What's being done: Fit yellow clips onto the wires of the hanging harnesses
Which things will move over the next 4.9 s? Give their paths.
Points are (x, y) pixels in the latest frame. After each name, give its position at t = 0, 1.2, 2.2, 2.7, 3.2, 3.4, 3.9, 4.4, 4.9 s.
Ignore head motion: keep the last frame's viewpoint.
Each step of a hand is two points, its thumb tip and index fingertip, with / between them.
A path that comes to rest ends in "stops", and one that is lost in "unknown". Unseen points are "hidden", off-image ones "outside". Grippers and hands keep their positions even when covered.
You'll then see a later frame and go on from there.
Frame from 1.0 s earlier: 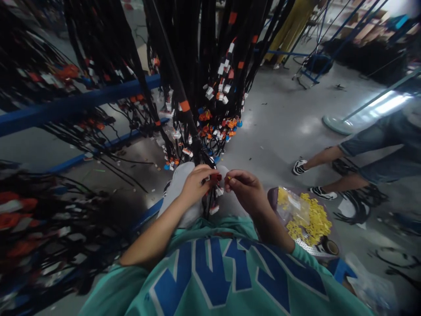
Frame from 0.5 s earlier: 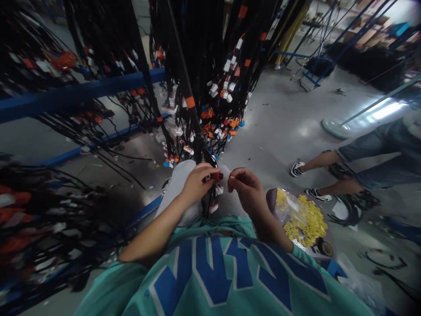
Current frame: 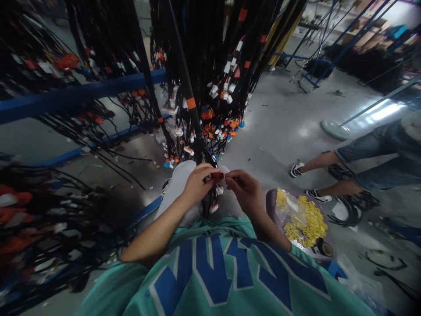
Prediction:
black wire harness with coloured connectors: (201, 147) (202, 148) (201, 150) (206, 149) (214, 149) (218, 144) (217, 143) (218, 149) (214, 151)
left hand: (217, 177)/(222, 172) (217, 181)/(221, 176) (187, 167)/(191, 158) (212, 189)/(206, 182) (204, 192)/(203, 188) (212, 185)/(209, 182) (218, 181)/(212, 181) (237, 179)/(231, 177) (232, 173)/(234, 177)
right hand: (225, 179)/(224, 178) (220, 179)/(222, 173) (213, 187)/(208, 179) (222, 196)/(219, 189) (241, 193)/(232, 180) (243, 190)/(234, 181) (241, 195)/(233, 189) (239, 190)/(228, 182) (242, 197)/(235, 189)

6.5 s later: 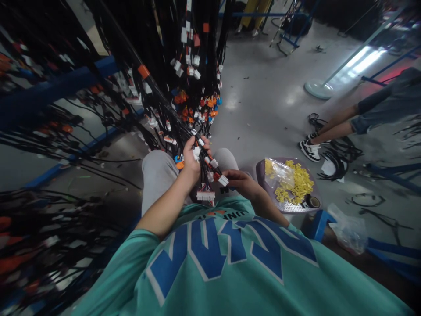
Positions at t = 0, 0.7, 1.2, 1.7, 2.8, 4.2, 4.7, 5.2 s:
black wire harness with coloured connectors: (180, 128) (180, 128) (180, 128) (179, 129) (169, 148) (205, 165) (205, 164) (198, 160)
left hand: (194, 138)/(202, 139) (194, 137)/(203, 139) (194, 138)/(204, 139) (192, 141)/(204, 145) (216, 177)/(221, 172) (212, 172)/(215, 159) (211, 171)/(213, 157) (201, 165)/(204, 151)
right hand: (224, 184)/(223, 180) (220, 186)/(222, 180) (218, 177)/(220, 174) (213, 180)/(214, 176) (219, 175)/(219, 165) unknown

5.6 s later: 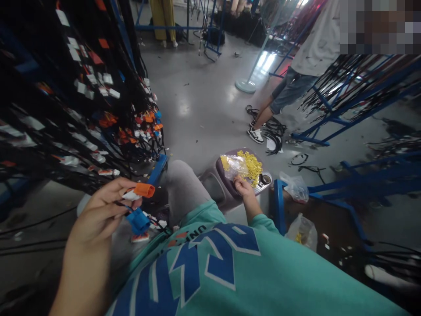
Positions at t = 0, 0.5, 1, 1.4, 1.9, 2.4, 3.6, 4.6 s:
black wire harness with coloured connectors: (128, 200) (130, 198) (116, 199) (96, 203) (75, 202) (77, 201) (76, 199) (70, 207)
small yellow clip: hidden hidden (221, 175) (189, 181) (175, 188) (155, 199) hidden hidden
left hand: (132, 207)/(133, 186) (134, 206)/(136, 187) (120, 202)/(127, 189) (144, 215)/(141, 200) (153, 213)/(146, 202) (137, 205)/(143, 194) (149, 204)/(145, 195) (145, 210)/(150, 210)
right hand: (237, 177)/(239, 176) (241, 178)/(243, 175) (221, 176)/(221, 172) (194, 182)/(193, 178) (161, 195)/(165, 197) (156, 198)/(160, 197) (148, 199)/(153, 201) (151, 215)/(159, 210)

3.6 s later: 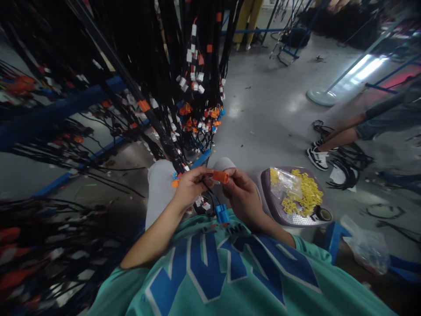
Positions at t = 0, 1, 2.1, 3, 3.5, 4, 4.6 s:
left hand: (215, 182)/(213, 174) (217, 185)/(217, 187) (211, 183)/(217, 185) (220, 177)/(219, 172) (222, 176)/(222, 172) (220, 175)/(223, 171) (224, 186)/(220, 180)
right hand: (222, 177)/(221, 181) (225, 190)/(228, 190) (237, 174)/(234, 177) (236, 184)/(232, 182) (231, 177)/(230, 179) (228, 178)/(229, 180) (229, 184)/(230, 183)

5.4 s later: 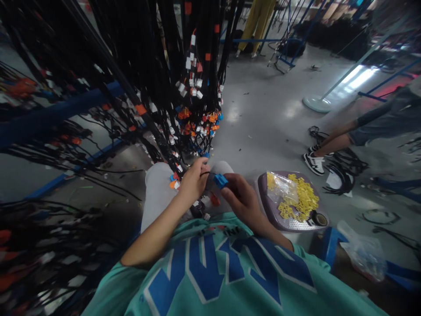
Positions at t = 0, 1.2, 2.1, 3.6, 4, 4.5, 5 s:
black wire harness with coloured connectors: (171, 160) (168, 162) (178, 164) (162, 173) (163, 167) (166, 164) (167, 163)
left hand: (209, 171)/(210, 161) (203, 156)/(205, 168) (237, 199)/(235, 196) (178, 183)/(193, 181) (180, 182)/(194, 179) (182, 181)/(194, 180) (187, 180)/(197, 179)
right hand: (220, 191)/(219, 181) (208, 196)/(210, 189) unknown

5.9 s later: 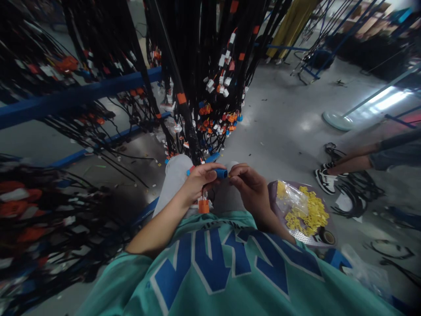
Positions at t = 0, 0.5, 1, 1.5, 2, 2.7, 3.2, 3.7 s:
left hand: (219, 172)/(225, 170) (219, 174)/(225, 170) (220, 175)/(224, 171) (224, 183)/(225, 178) (218, 174)/(222, 173) (214, 172)/(220, 171) (219, 175)/(224, 172) (211, 165)/(195, 151)
right hand: (229, 178)/(230, 179) (227, 178)/(227, 179) (227, 178)/(229, 176) (228, 182)/(226, 173) (225, 176)/(221, 167) (211, 177)/(209, 176) (210, 179)/(211, 189) (214, 185)/(210, 183)

